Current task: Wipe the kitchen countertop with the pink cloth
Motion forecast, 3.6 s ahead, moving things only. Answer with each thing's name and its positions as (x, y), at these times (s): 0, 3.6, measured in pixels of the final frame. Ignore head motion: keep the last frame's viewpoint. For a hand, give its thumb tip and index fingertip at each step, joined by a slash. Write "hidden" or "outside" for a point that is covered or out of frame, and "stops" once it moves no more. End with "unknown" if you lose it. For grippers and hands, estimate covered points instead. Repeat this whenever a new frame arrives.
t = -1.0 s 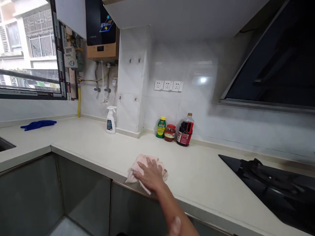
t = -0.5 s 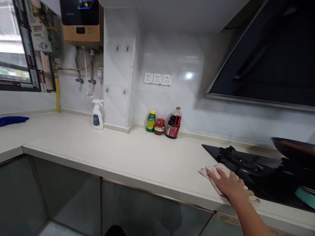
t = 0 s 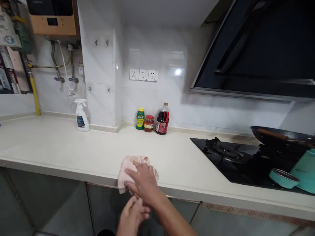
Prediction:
pink cloth: (136, 173) (158, 148)
right hand: (125, 183)/(125, 171) (152, 149)/(154, 144)

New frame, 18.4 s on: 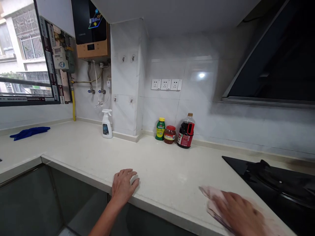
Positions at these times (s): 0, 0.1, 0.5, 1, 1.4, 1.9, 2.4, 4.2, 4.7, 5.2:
pink cloth: hidden (212, 205) (166, 197) (241, 209) (196, 192) (228, 205) (228, 182) (203, 158) (177, 153) (147, 149)
left hand: (136, 179)/(137, 175) (136, 179)/(137, 175) (137, 180)/(137, 178) (136, 179)/(137, 176) (136, 179)/(136, 177) (135, 172)/(134, 170) (136, 174)/(135, 171) unknown

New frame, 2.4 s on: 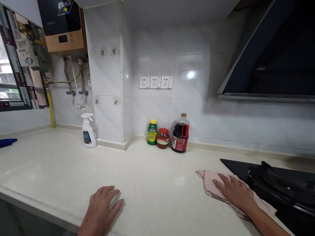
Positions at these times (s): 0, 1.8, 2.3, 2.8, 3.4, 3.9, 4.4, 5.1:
pink cloth: (231, 193) (200, 164) (171, 159) (137, 158) (122, 179) (204, 174) (133, 196) hidden
right hand: (216, 186)/(217, 179) (189, 160)/(192, 155) (162, 154)/(168, 152) (128, 156)/(133, 151) (119, 181)/(120, 169) (193, 165)/(200, 164) (119, 201)/(125, 182) unknown

